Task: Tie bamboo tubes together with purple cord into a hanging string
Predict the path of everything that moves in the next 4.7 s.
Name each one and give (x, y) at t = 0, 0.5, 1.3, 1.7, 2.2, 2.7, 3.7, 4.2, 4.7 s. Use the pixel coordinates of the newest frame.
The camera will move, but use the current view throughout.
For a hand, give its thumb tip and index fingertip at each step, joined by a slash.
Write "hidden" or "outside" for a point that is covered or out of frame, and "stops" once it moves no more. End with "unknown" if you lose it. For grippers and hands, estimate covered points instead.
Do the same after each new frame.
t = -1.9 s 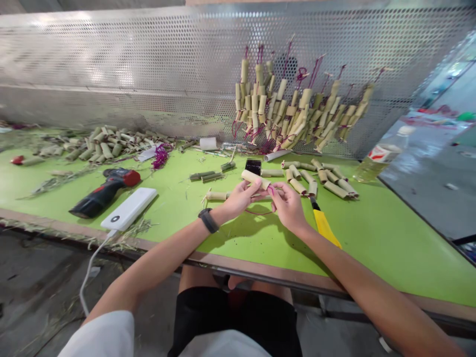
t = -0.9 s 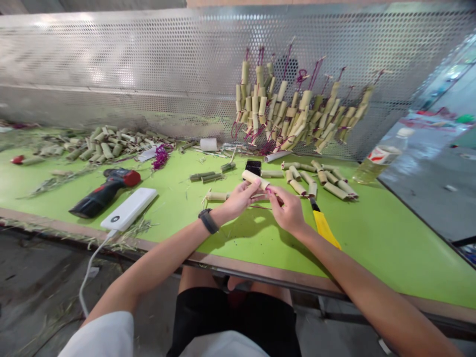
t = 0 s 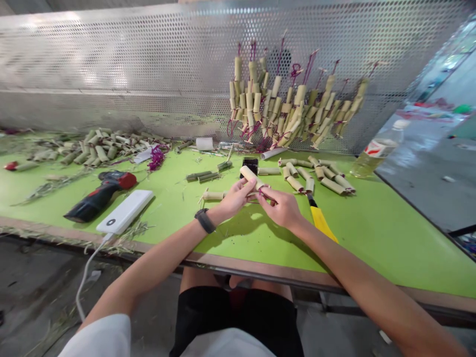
pale bamboo tube: (250, 177) (252, 178) (252, 182) (249, 179) (247, 177) (258, 186) (262, 185) stops
purple cord: (261, 194) (261, 198) (261, 197) (259, 203) (251, 205) (253, 211) hidden hidden (254, 196)
left hand: (260, 178)/(259, 183) (263, 184)/(260, 182) (261, 182)/(261, 189) (256, 179)/(257, 185) (254, 180)/(257, 181) (268, 191)/(268, 191) (261, 185)/(260, 188) (260, 184)/(259, 186) (259, 180)/(255, 188)
right hand: (258, 196)/(255, 196) (255, 198)/(252, 198) (260, 194)/(255, 192) (262, 193)/(258, 188) (254, 196)/(253, 187) (254, 195)/(250, 180) (265, 182)/(263, 183) (264, 182)/(257, 187) unknown

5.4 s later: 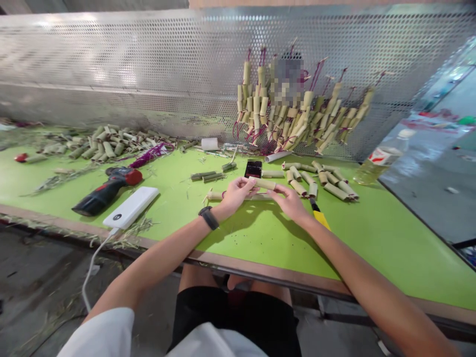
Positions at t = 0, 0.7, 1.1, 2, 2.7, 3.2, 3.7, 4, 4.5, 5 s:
pale bamboo tube: (263, 183) (268, 187) (268, 186) (272, 188) (273, 189) (273, 188) (272, 187) (272, 186) (257, 203) (245, 215)
purple cord: (254, 193) (256, 202) (255, 192) (259, 194) (259, 190) (262, 191) (260, 190) (259, 187) (250, 186) (264, 196)
left hand: (258, 178)/(251, 185) (266, 188)/(264, 193) (266, 192)/(264, 193) (262, 194)/(259, 198) (254, 174)/(252, 177) (264, 191)/(263, 192) (264, 188)/(260, 197) (260, 182)/(255, 190) (254, 173)/(247, 183) (268, 190)/(266, 201)
right hand: (266, 189)/(262, 188) (268, 186)/(263, 190) (274, 181)/(268, 186) (279, 178)/(281, 192) (276, 179)/(277, 185) (278, 176)/(275, 187) (279, 176)/(275, 185) (279, 177)/(274, 185) (255, 214)/(258, 206) (251, 220)/(250, 212)

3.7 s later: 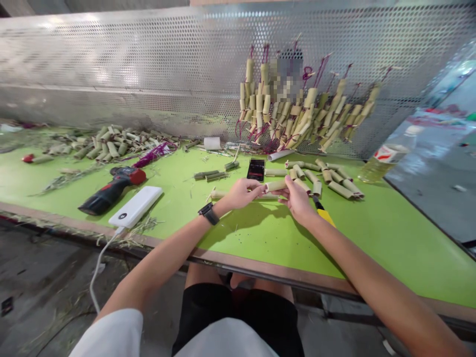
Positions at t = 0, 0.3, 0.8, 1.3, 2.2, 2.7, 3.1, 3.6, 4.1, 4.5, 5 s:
pale bamboo tube: (275, 185) (275, 185) (261, 202) (249, 214) (268, 196) (265, 194) stops
purple cord: (264, 189) (263, 186) (255, 185) (268, 194) (282, 192) (285, 189) (271, 193) (274, 188) (270, 186) (246, 183) (247, 190)
left hand: (268, 187)/(264, 196) (264, 181)/(259, 189) (259, 172)/(251, 182) (272, 189)/(271, 200) (263, 207)/(263, 205) (252, 200)/(258, 190) (270, 202)/(270, 198) (274, 187)/(272, 195) (267, 177)/(263, 188) (245, 161)/(250, 169) (251, 164)/(250, 182)
right hand: (283, 174)/(279, 184) (283, 176)/(277, 184) (259, 213)/(262, 205) (255, 219)/(254, 211) (283, 185)/(291, 198) (293, 178)/(296, 192) (270, 189)/(272, 200) (271, 188)/(267, 196) (277, 183)/(274, 190) (275, 175)/(272, 169) (273, 168)/(274, 164)

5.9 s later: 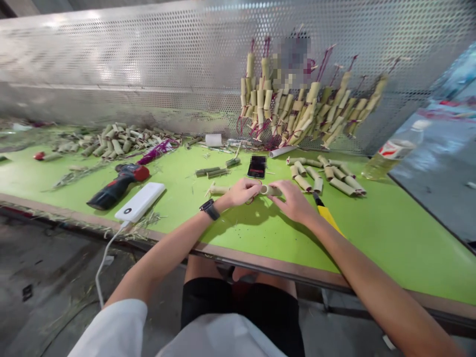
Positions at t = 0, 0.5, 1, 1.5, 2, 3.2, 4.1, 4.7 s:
pale green bamboo tube: (269, 189) (274, 187) (275, 185) (277, 184) (274, 189) (275, 186) (271, 179) (273, 184)
purple cord: (260, 189) (261, 186) (263, 182) (254, 173) (260, 182) (260, 187) hidden hidden
left hand: (263, 186)/(252, 197) (262, 181)/(253, 193) (263, 182)/(262, 191) (262, 174)/(260, 177) (267, 183)/(265, 184) (264, 184)/(263, 190) (268, 181)/(270, 183) (270, 184)/(274, 189)
right hand: (269, 195)/(266, 190) (270, 193)/(268, 186) (273, 190)/(272, 184) (274, 189)/(274, 183) (269, 193)/(268, 187) (274, 191)/(272, 183) (275, 184)/(284, 183) (272, 187)/(268, 189)

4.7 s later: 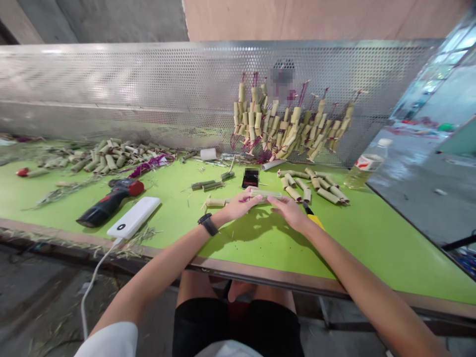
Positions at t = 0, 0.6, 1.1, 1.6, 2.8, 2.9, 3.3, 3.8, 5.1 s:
pale bamboo tube: (259, 202) (259, 202) (259, 202) (259, 202) hidden hidden hidden (261, 199) (229, 199)
pale green bamboo tube: (266, 194) (266, 196) (269, 195) (268, 190) (264, 196) (264, 197) (262, 202) (262, 206) (255, 204)
purple cord: hidden hidden hidden hidden (279, 190) (280, 190) (280, 195) hidden (272, 202)
left hand: (263, 195)/(267, 200) (267, 199)/(261, 205) (267, 199)/(261, 201) (261, 192)/(253, 193) (258, 200)/(257, 196) (258, 201)/(256, 198) (258, 208)/(251, 205) (257, 209)/(256, 201) (262, 209)/(262, 196)
right hand: (265, 198)/(261, 200) (269, 191)/(266, 197) (271, 191)/(275, 193) (275, 188)/(275, 191) (282, 187)/(280, 191) (284, 184)/(283, 189) (289, 180)/(291, 182) unknown

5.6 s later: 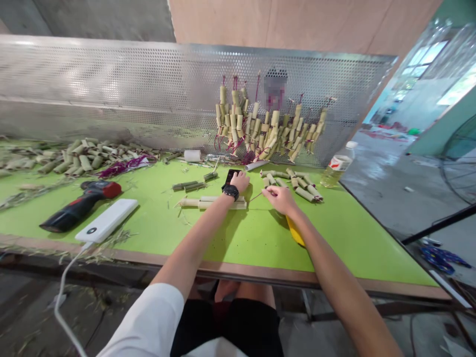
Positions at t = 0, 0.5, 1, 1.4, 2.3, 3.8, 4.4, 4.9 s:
purple cord: (255, 197) (262, 191) (250, 200) (254, 198) (255, 196) (257, 197) (255, 202) (254, 198)
thin bamboo stick: hidden (265, 189) (258, 190) (261, 190) (261, 192) (260, 195) (257, 200) (259, 196)
left hand: (247, 185)/(249, 183) (260, 190)/(262, 192) (251, 197)/(254, 201) (256, 197)/(260, 199) (256, 195)/(256, 198) (254, 198)/(260, 197) (254, 197)/(257, 200) (251, 197)/(255, 200)
right hand: (261, 189)/(266, 199) (268, 181)/(278, 194) (261, 181)/(266, 191) (265, 182)/(263, 189) (265, 187)/(265, 191) (260, 192)/(259, 197) (251, 204)/(253, 210) (254, 197)/(254, 200)

